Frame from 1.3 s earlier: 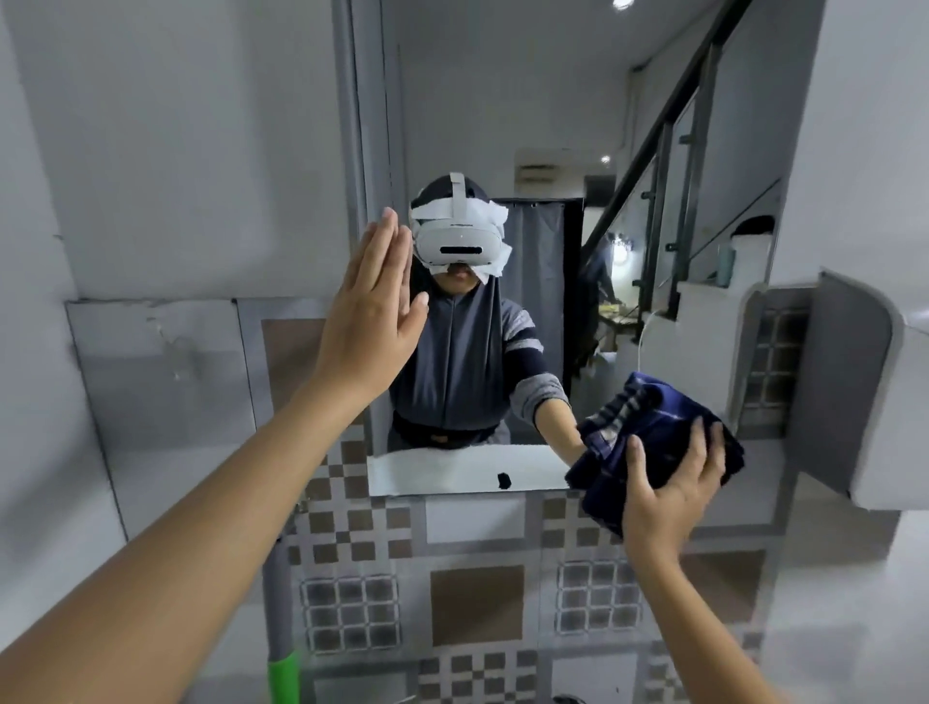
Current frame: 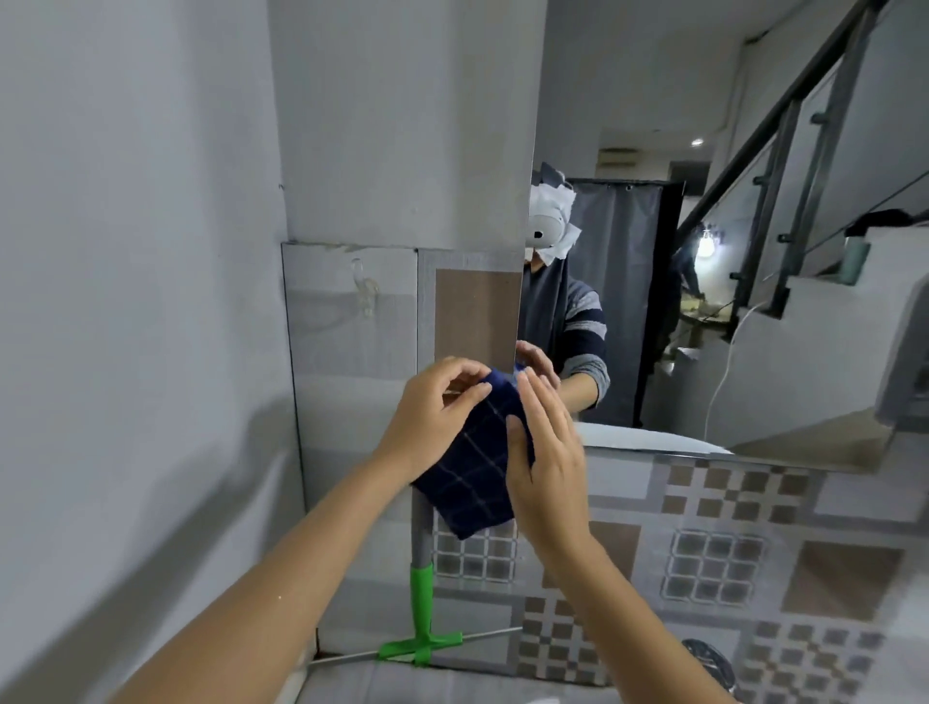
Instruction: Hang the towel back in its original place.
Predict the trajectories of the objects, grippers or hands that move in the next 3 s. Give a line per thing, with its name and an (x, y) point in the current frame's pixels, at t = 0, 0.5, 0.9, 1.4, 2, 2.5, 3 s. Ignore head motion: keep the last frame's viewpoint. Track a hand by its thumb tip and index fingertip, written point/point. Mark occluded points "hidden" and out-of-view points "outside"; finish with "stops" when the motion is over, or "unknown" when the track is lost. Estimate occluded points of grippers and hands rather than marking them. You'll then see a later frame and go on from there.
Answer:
dark blue plaid towel: (473, 457) (356, 544) (408, 559) (356, 303) (356, 336) stops
left hand: (487, 383)/(495, 374) (367, 446)/(376, 444) (366, 500)/(378, 485) (317, 232)/(332, 224) (329, 264)/(339, 256) (350, 308)/(352, 278) (344, 304)/(338, 284)
right hand: (509, 413)/(513, 372) (389, 457)/(390, 453) (403, 441)/(412, 445) (387, 226)/(388, 232) (369, 264)/(376, 264) (367, 299)/(379, 267) (369, 295)/(376, 286)

